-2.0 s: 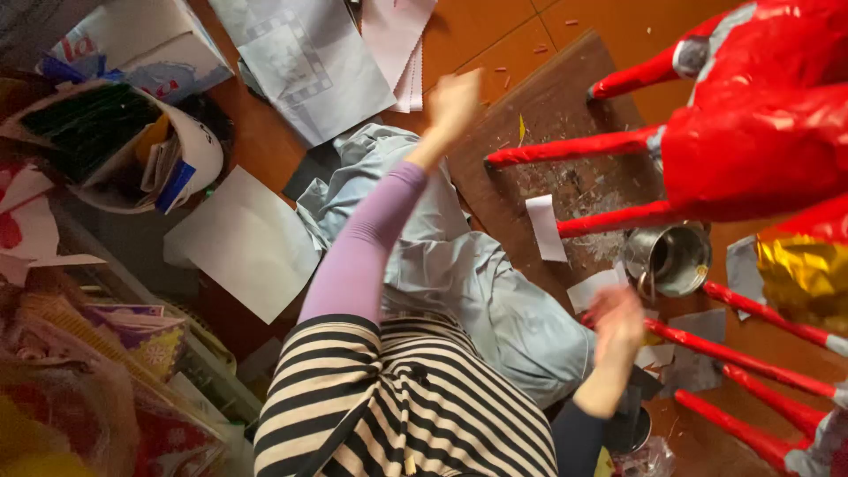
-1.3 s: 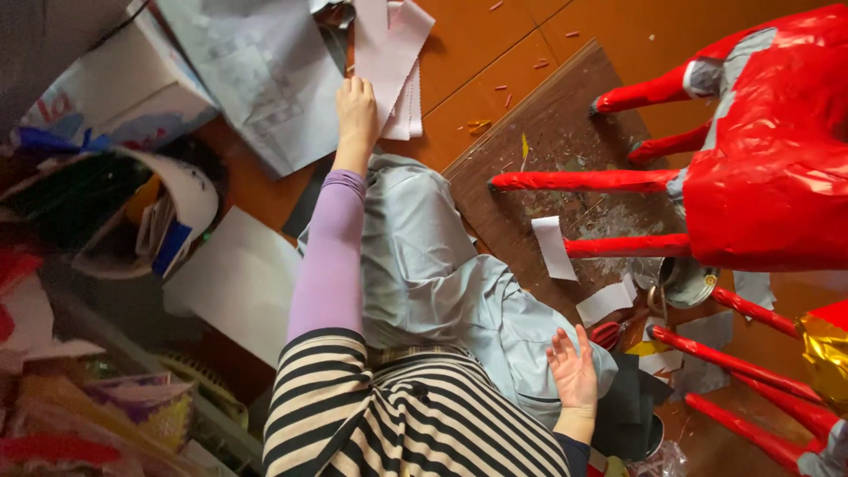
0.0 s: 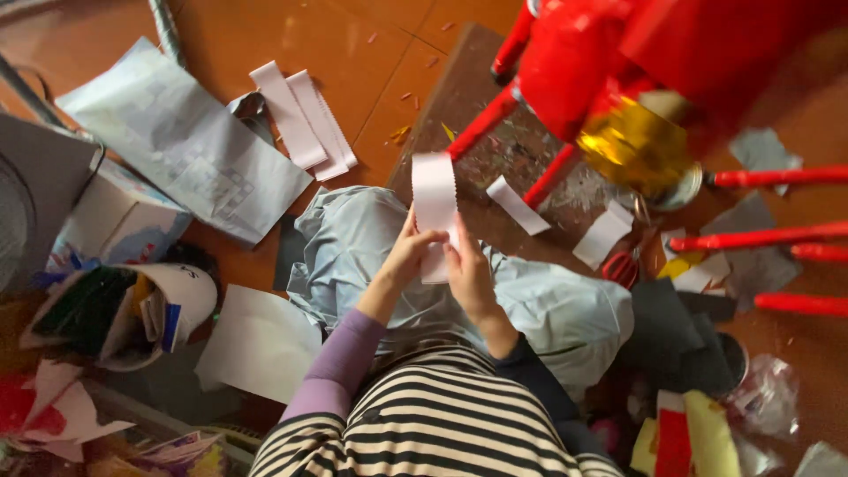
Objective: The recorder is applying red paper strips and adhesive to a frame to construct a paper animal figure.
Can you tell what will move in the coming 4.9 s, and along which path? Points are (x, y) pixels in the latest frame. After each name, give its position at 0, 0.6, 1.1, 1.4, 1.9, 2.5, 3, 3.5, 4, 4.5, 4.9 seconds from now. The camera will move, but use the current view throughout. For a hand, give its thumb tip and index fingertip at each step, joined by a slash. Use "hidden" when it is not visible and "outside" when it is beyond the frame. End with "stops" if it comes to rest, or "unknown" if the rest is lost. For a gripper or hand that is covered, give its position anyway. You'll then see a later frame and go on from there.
stack of red-and-white paper strips: (435, 212) (512, 245) (543, 274) (547, 264) (539, 248) (485, 235) (426, 232) (483, 214) (508, 233) (514, 263) (518, 258)
red-handled scissors: (625, 262) (625, 262) (625, 262) (625, 262) (625, 262) (625, 262) (623, 243) (663, 283) (554, 312) (554, 303) (573, 288)
left hand: (440, 233)/(432, 190) (493, 244)/(497, 199) (515, 265)/(523, 220) (516, 264)/(520, 220) (516, 248)/(516, 210) (450, 181)/(463, 172) (395, 188)/(403, 170) (460, 192)/(467, 178) (491, 219)/(496, 192) (495, 266)/(509, 241) (500, 257)/(512, 231)
right hand: (446, 248)/(456, 216) (516, 279)/(528, 259) (536, 261)/(537, 251) (542, 258)/(557, 242) (534, 252)/(540, 236) (488, 280)/(490, 256) (601, 246)/(632, 237) (656, 279)/(676, 272) (561, 345)/(531, 322) (587, 326)/(525, 311) (558, 297)/(549, 278)

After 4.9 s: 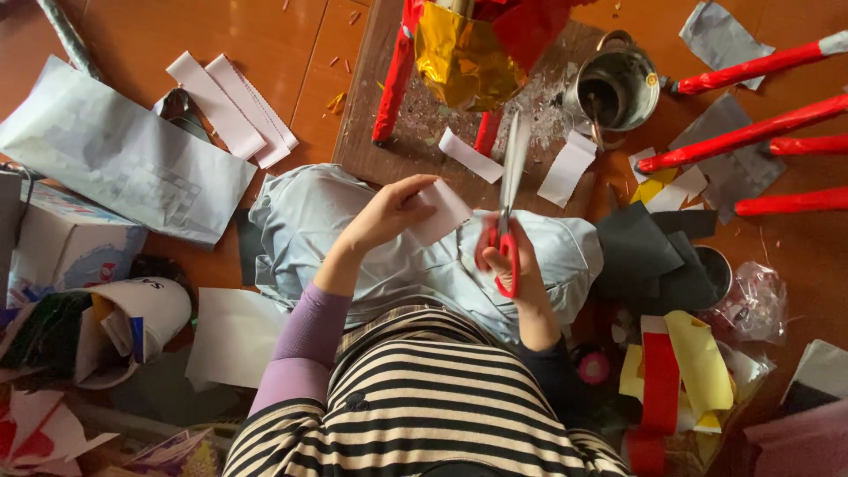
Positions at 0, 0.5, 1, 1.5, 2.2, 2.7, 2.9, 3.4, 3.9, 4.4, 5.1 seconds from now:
stack of red-and-white paper strips: (439, 212) (452, 199) (415, 209) (409, 216) (407, 218) (365, 203) (367, 204) (365, 198) (351, 195) (345, 199) (348, 204)
red-handled scissors: (504, 232) (498, 227) (462, 289) (483, 266) (549, 223) (612, 175) (599, 178) (597, 172) (604, 188) stops
short white paper scrap: (470, 156) (470, 156) (470, 156) (470, 156) (470, 156) (470, 156) (470, 156) (470, 156) (470, 156) (470, 156) (521, 166)
left hand: (432, 212)/(441, 183) (421, 210)/(427, 226) (420, 192)/(434, 190) (407, 202)/(427, 196) (418, 216)/(430, 211) (367, 177)/(385, 186) (372, 176)/(386, 182) (371, 171)/(383, 180) (357, 168)/(371, 178) (352, 171)/(366, 180) (352, 177)/(367, 186)
right hand: (487, 244)/(481, 225) (467, 229)/(481, 217) (442, 298)/(439, 271) (503, 286)/(458, 272) (529, 222)/(499, 217) (576, 158)/(583, 165) (573, 175)/(601, 170) (576, 163)/(591, 153) (464, 155)/(466, 139) (481, 149)/(494, 128) (496, 137)/(494, 141)

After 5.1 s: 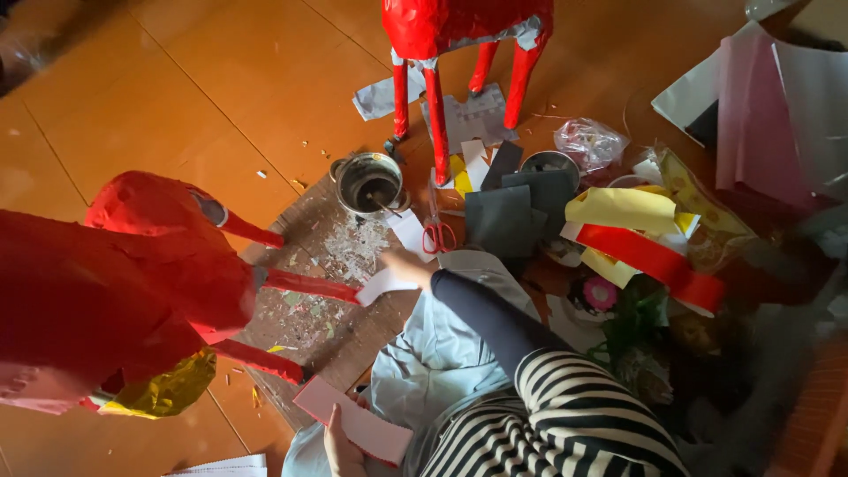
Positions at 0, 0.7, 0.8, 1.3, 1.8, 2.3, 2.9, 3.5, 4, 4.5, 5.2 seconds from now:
stack of red-and-white paper strips: (354, 420) (386, 398) (400, 397) (404, 332) (400, 337) (400, 336) (399, 323) (398, 321) (410, 315) (417, 309) (417, 309)
glue applicator stick: (386, 207) (386, 207) (386, 207) (386, 207) (386, 207) (386, 207) (386, 207) (402, 179) (390, 177) (403, 178) (394, 217)
short white paper scrap: (383, 284) (426, 242) stops
red paper strip with white back: hidden hidden hidden hidden hidden hidden hidden hidden (402, 313) (381, 320) (377, 322)
left hand: (335, 404)/(353, 393) (372, 375)/(392, 373) (393, 372)/(409, 367) (400, 373)/(400, 367) (396, 372)/(395, 358) (393, 368)/(391, 356) (393, 351)/(384, 350) (386, 350)/(382, 347) (392, 344)/(387, 346) (383, 356)/(374, 347) (390, 342)/(384, 338)
right hand: (384, 262)/(387, 263) (383, 360)/(385, 363) (384, 362)/(385, 375) (398, 292)/(383, 294) (410, 271)/(398, 273) (406, 276)/(396, 278) (381, 242)/(374, 229) (396, 195)/(400, 185) (393, 189)/(392, 185) (426, 183)/(425, 182) (437, 225)/(428, 227)

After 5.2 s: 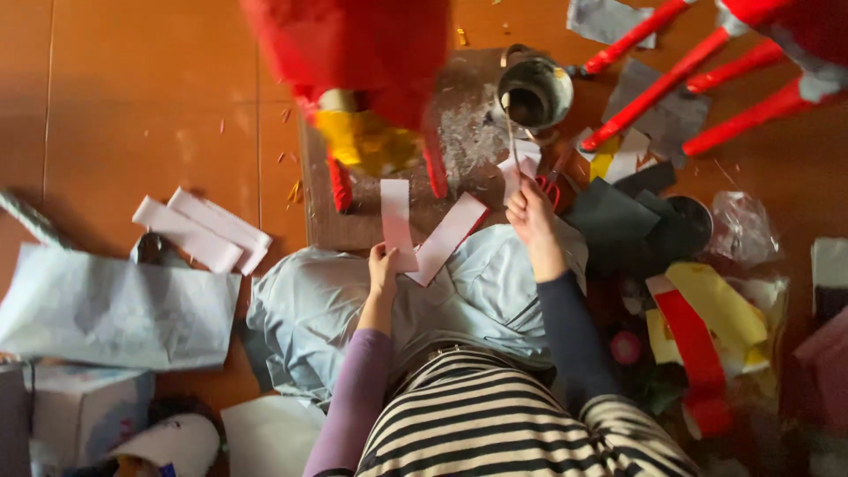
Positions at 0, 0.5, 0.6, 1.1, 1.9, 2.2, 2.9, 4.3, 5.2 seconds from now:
glue applicator stick: (511, 143) (390, 241) (386, 225) (389, 262) (399, 223) (364, 191) (401, 212) (556, 123) (556, 123)
red paper strip with white back: (396, 223) (397, 224) (396, 227) (397, 217) (396, 214) (389, 212) (385, 222) (381, 222) (374, 214)
left hand: (396, 247)/(391, 240) (406, 253)/(401, 246) (405, 253)/(400, 247) (411, 258)/(415, 252) (399, 247)/(412, 240) (392, 245)/(405, 238) (386, 250)/(396, 247) (380, 241)/(388, 239) (281, 221)/(299, 207)
right hand: (525, 180)/(516, 176) (445, 255)/(437, 248) (436, 238)/(423, 225) (442, 287)/(431, 271) (450, 256)/(442, 235) (405, 217)/(395, 204) (410, 234)/(410, 221) (477, 158)/(479, 139) (448, 210)/(451, 202)

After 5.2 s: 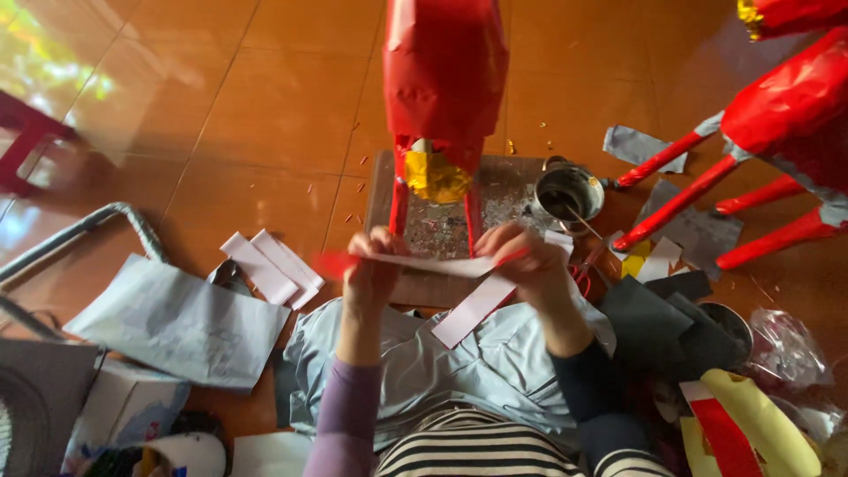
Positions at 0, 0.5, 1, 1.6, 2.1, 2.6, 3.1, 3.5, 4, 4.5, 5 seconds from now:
glue applicator stick: (583, 221) (583, 221) (583, 221) (583, 221) (583, 221) (583, 221) (583, 221) (583, 221) (583, 221) (611, 203) (600, 214)
red paper strip with white back: (431, 265) (431, 127) (432, 122) (434, 125) (419, 121) (419, 121) (430, 124) (426, 137) (411, 170) stops
left hand: (355, 260)/(371, 253) (317, 117)/(341, 100) (347, 102)/(365, 89) (373, 85)/(383, 87) (376, 89)/(375, 64) (386, 80)/(388, 51) (335, 81)/(384, 59) (338, 88)/(399, 80) (452, 336)/(446, 329) (458, 347)/(451, 337) (449, 329)/(451, 319)
right hand: (493, 270)/(497, 264) (525, 119)/(515, 99) (499, 104)/(483, 97) (488, 99)/(473, 109) (465, 94)/(460, 91) (447, 94)/(451, 62) (495, 97)/(473, 67) (505, 117)/(465, 129) (459, 388)/(452, 375) (583, 249)/(593, 233) (568, 264)/(571, 250)

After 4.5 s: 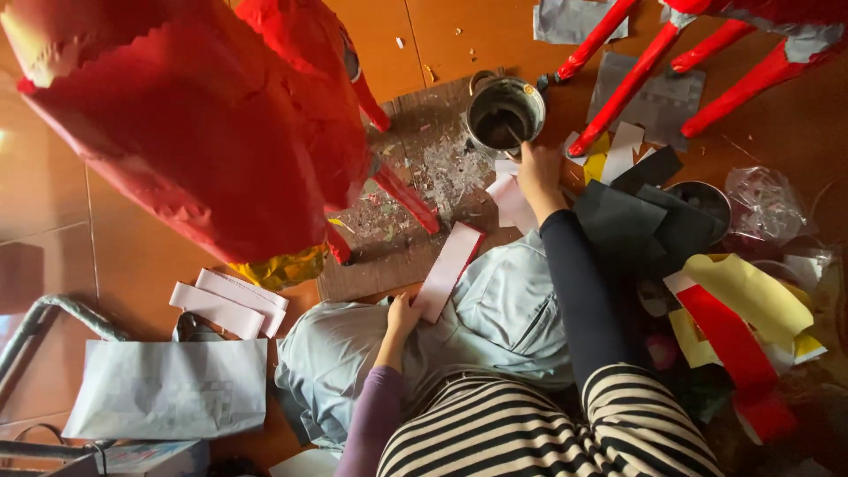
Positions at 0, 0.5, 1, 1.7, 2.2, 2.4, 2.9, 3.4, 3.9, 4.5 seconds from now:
glue applicator stick: (514, 135) (496, 165) (472, 178) (337, 274) (346, 312) (377, 312) (371, 272) (353, 234) (351, 235) (404, 306)
red paper strip with white back: hidden hidden (417, 267) (395, 259) (394, 252) (392, 248) (395, 248) (393, 248) stops
left hand: (428, 300)/(419, 292) (412, 289)/(411, 278) (399, 281)/(394, 286) (403, 285)/(399, 283) (409, 280)/(414, 278) (400, 276)/(409, 268) (400, 275)/(414, 269) (398, 276)/(410, 270) stops
right hand: (522, 163)/(528, 143) (509, 187)/(508, 172) (507, 217)/(498, 207) (427, 261)/(411, 249) (437, 320)/(429, 301) (452, 312)/(448, 304) (453, 288)/(447, 269) (415, 250)/(404, 234) (391, 241)/(401, 247) (455, 312)/(447, 306)

